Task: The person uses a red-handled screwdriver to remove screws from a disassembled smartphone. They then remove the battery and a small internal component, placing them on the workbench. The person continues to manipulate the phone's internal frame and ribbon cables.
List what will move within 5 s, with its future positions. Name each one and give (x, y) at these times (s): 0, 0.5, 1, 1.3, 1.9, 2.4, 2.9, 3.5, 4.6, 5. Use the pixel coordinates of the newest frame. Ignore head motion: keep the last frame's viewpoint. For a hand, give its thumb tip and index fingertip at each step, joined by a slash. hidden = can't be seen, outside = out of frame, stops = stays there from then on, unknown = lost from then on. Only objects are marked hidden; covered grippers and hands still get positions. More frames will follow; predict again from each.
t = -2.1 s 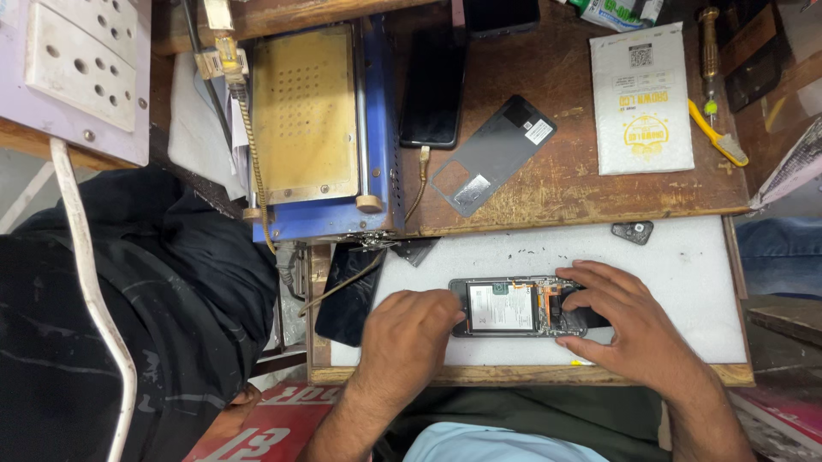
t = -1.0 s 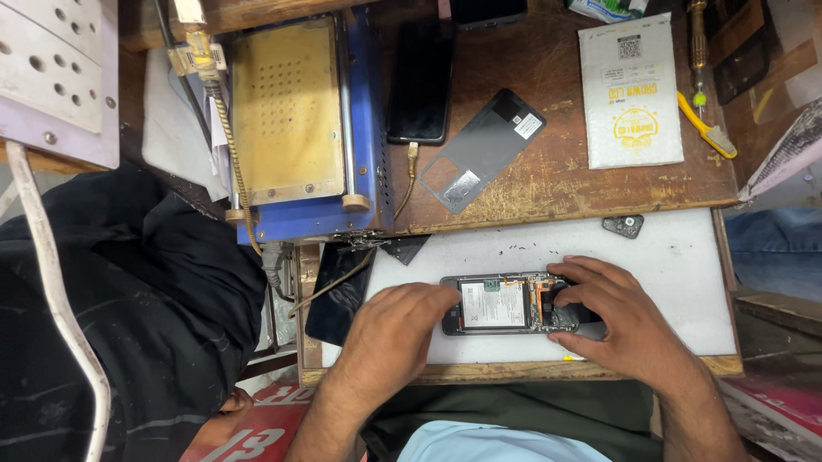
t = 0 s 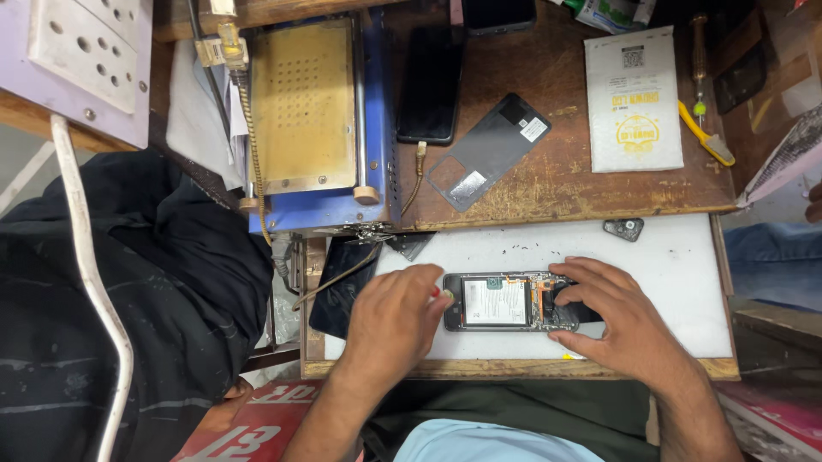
red-handled screwdriver: (435, 293) (428, 290) (444, 290) (461, 307) (468, 310) (472, 308) (471, 310) (468, 300) (463, 293) (479, 256)
left hand: (447, 303)/(436, 272) (441, 297)/(417, 249) (438, 308)/(441, 282) (444, 312)/(441, 308) (438, 322)/(439, 313) (447, 315)/(447, 306) (445, 315)/(444, 307) (440, 309)/(444, 296) (445, 306)/(443, 292) (478, 262)/(478, 247)

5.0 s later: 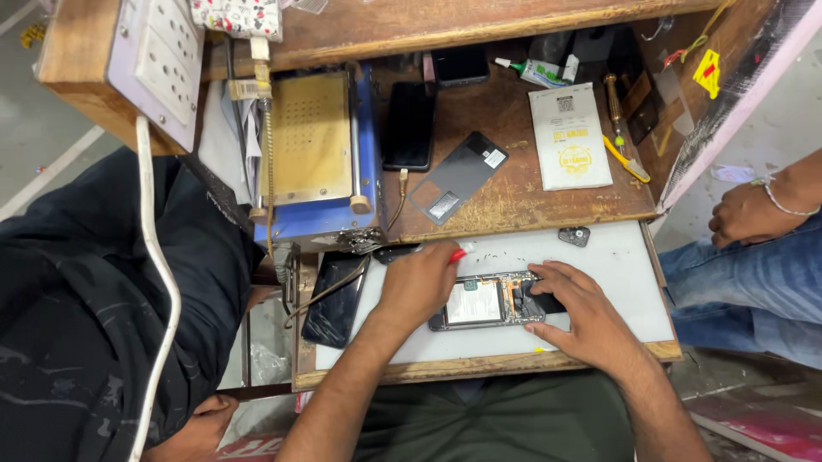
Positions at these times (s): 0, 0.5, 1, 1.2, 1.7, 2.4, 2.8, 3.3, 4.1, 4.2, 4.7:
red-handled screwdriver: (456, 257) (291, 368) (371, 328) (404, 306) (412, 307) (423, 306) (429, 306) (431, 306) (421, 301) (420, 300) (438, 326)
left hand: (455, 261)/(455, 249) (301, 356)/(281, 354) (381, 333)/(371, 316) (417, 306)/(387, 282) (426, 304)/(407, 290) (429, 315)/(439, 298) (426, 311)/(422, 292) (431, 309)/(431, 283) (427, 313)/(434, 293) (428, 304)/(418, 270) (425, 325)/(426, 320)

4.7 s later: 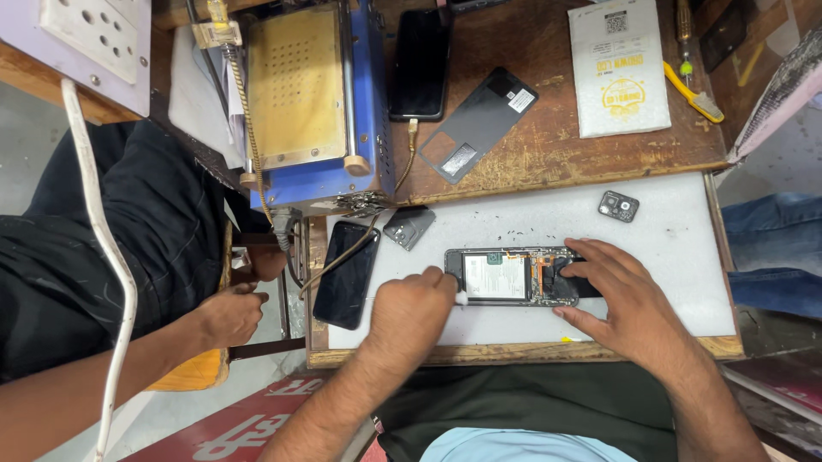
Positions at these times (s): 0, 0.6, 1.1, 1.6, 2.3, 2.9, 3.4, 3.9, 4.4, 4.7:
red-handled screwdriver: (455, 298) (449, 294) (443, 268) (435, 238) (433, 281) (459, 286) (462, 282) (464, 291) (460, 288) (459, 285)
left hand: (441, 296)/(442, 291) (447, 301)/(447, 295) (447, 290)/(448, 279) (448, 245)/(453, 224) (452, 281)/(429, 262) (474, 297)/(453, 282) (468, 289)/(460, 274) (457, 295)/(464, 279) (457, 294)/(464, 271) (454, 289)/(461, 278)

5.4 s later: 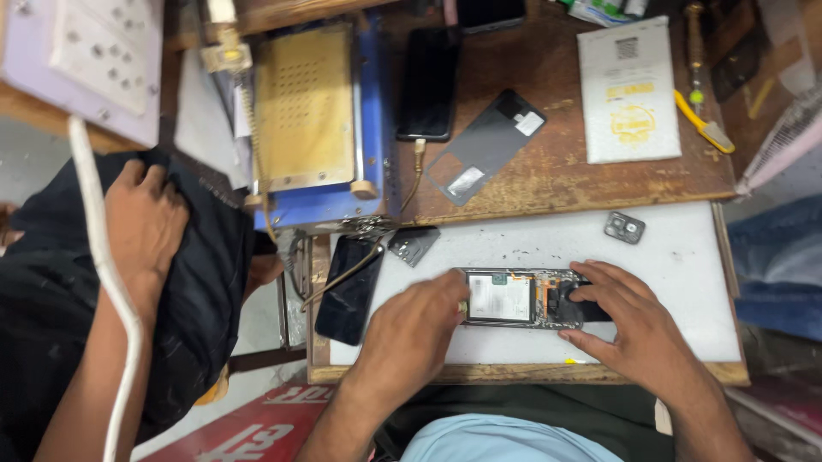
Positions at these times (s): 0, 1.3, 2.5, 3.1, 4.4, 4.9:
red-handled screwdriver: (461, 308) (476, 321) (428, 307) (432, 318) (447, 322) (451, 323)
left hand: (462, 318)/(463, 292) (455, 321)/(457, 314) (444, 312)/(420, 278) (449, 320)/(431, 300) (455, 332)/(437, 312) (455, 331)/(449, 313)

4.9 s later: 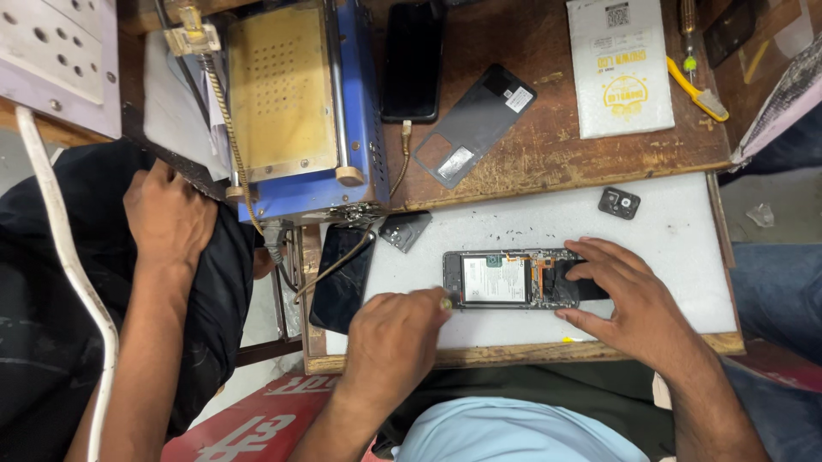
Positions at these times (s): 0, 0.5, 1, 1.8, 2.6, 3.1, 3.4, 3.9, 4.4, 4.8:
red-handled screwdriver: (444, 304) hidden hidden (412, 293) (442, 322) (447, 314) (457, 317) (420, 306) (437, 305) (456, 304)
left hand: (448, 312)/(442, 294) (432, 322)/(447, 300) (434, 316)/(445, 294) (425, 302)/(410, 254) (442, 325)/(442, 322) (439, 321)/(440, 314) (449, 323)/(450, 316) (442, 306)/(416, 280) (460, 306)/(436, 287) (467, 318)/(448, 303)

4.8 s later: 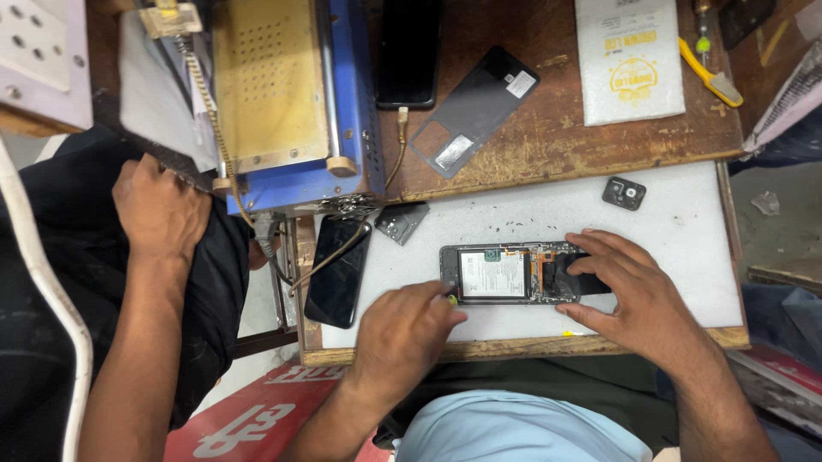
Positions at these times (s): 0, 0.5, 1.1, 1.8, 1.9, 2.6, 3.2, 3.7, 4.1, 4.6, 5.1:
red-handled screwdriver: (451, 300) (438, 298) hidden hidden hidden (440, 300) (435, 318) (433, 314) (424, 290) (448, 302) (452, 304)
left hand: (463, 315)/(442, 300) (452, 309)/(436, 276) (443, 325)/(455, 302) (458, 313)/(450, 282) (439, 329)/(465, 306) (447, 304)/(436, 271) (445, 321)/(444, 316) (446, 319)/(448, 309) (425, 303)/(427, 280) (444, 316)/(458, 290) (445, 306)/(459, 292)

